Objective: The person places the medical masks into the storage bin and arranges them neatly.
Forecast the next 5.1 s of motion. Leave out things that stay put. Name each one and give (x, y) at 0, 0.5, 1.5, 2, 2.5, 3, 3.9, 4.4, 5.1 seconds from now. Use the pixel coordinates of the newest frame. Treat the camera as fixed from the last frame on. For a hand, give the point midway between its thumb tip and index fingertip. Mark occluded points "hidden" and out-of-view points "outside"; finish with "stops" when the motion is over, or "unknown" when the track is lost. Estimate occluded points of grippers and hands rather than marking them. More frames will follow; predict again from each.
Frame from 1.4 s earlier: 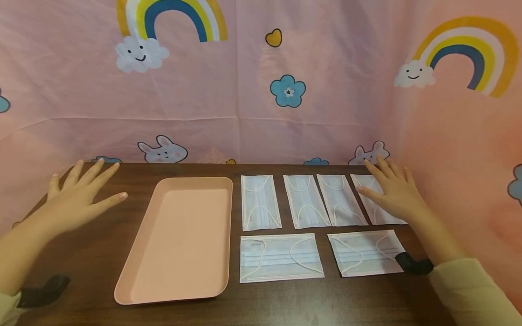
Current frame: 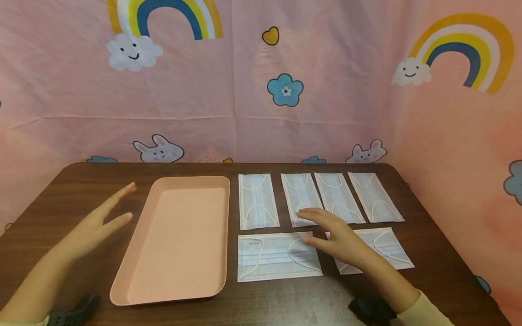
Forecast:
light blue medical mask: (278, 256) (278, 256) (278, 255) (278, 254) (280, 258) (280, 251) (257, 222) (239, 215) (208, 211)
left hand: (125, 200) (136, 209) (140, 213) stops
right hand: (292, 227) (284, 239) (280, 241) (280, 241) (283, 247) (283, 244) (264, 225) (237, 220) (203, 211)

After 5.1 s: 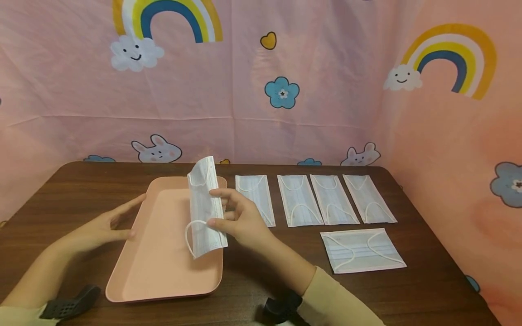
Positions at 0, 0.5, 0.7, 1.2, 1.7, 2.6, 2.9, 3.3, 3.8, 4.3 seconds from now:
light blue medical mask: (206, 207) (186, 214) (181, 217) (177, 225) (170, 231) stops
right hand: (201, 209) (178, 212) (173, 213) (170, 218) (170, 226) (172, 237) (168, 233) (173, 238) (214, 238) (265, 234)

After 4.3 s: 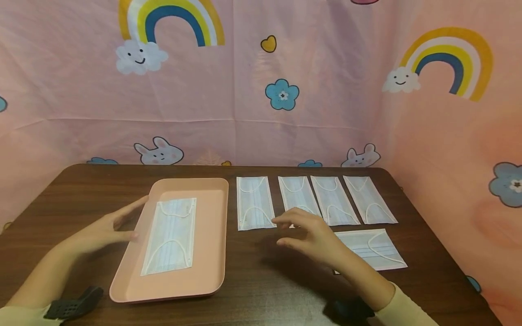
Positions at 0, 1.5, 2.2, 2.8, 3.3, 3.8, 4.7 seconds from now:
light blue medical mask: (367, 249) (363, 250) (363, 253) (363, 253) (353, 251) (336, 234) (308, 221)
right hand: (266, 233) (345, 234) (342, 239) (343, 241) (343, 239) (334, 224) (305, 214)

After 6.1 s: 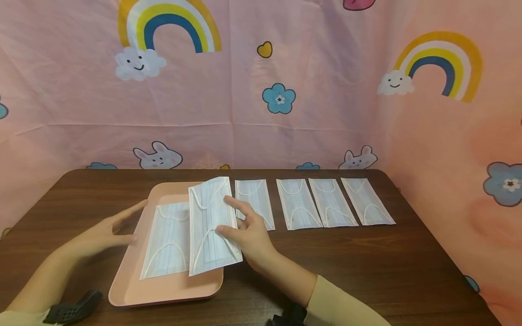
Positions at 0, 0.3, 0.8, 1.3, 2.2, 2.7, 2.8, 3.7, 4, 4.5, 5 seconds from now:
light blue medical mask: (213, 225) (196, 228) (183, 228) (172, 231) (165, 238) (162, 239) stops
right hand: (212, 213) (195, 215) (180, 215) (169, 215) (170, 228) (172, 234) (172, 234) (167, 236) (172, 236) (209, 207) (233, 184)

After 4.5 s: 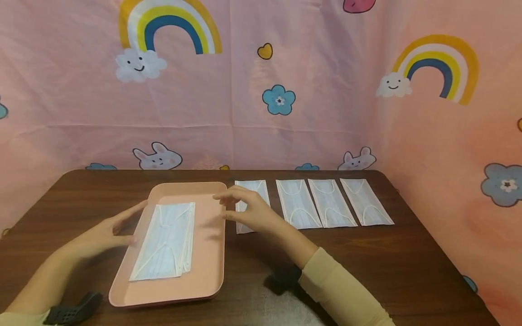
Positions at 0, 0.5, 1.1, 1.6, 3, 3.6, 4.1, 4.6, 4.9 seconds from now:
light blue medical mask: (253, 199) (253, 199) (253, 199) (253, 207) (251, 211) (249, 214) (254, 210) (256, 200) (251, 187)
right hand: (209, 207) (233, 185) (231, 188) (230, 196) (233, 205) (237, 201) (246, 196) (249, 190) (247, 182)

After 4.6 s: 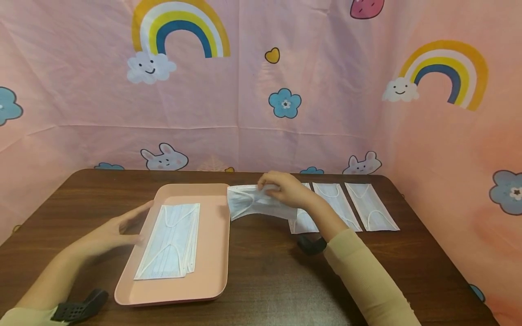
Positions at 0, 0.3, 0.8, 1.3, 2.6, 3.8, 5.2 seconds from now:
light blue medical mask: (262, 201) (257, 188) (251, 178) (236, 179) (181, 218) (167, 239) (167, 239)
right hand: (254, 192) (252, 184) (245, 179) (227, 181) (180, 211) (169, 231) (176, 229)

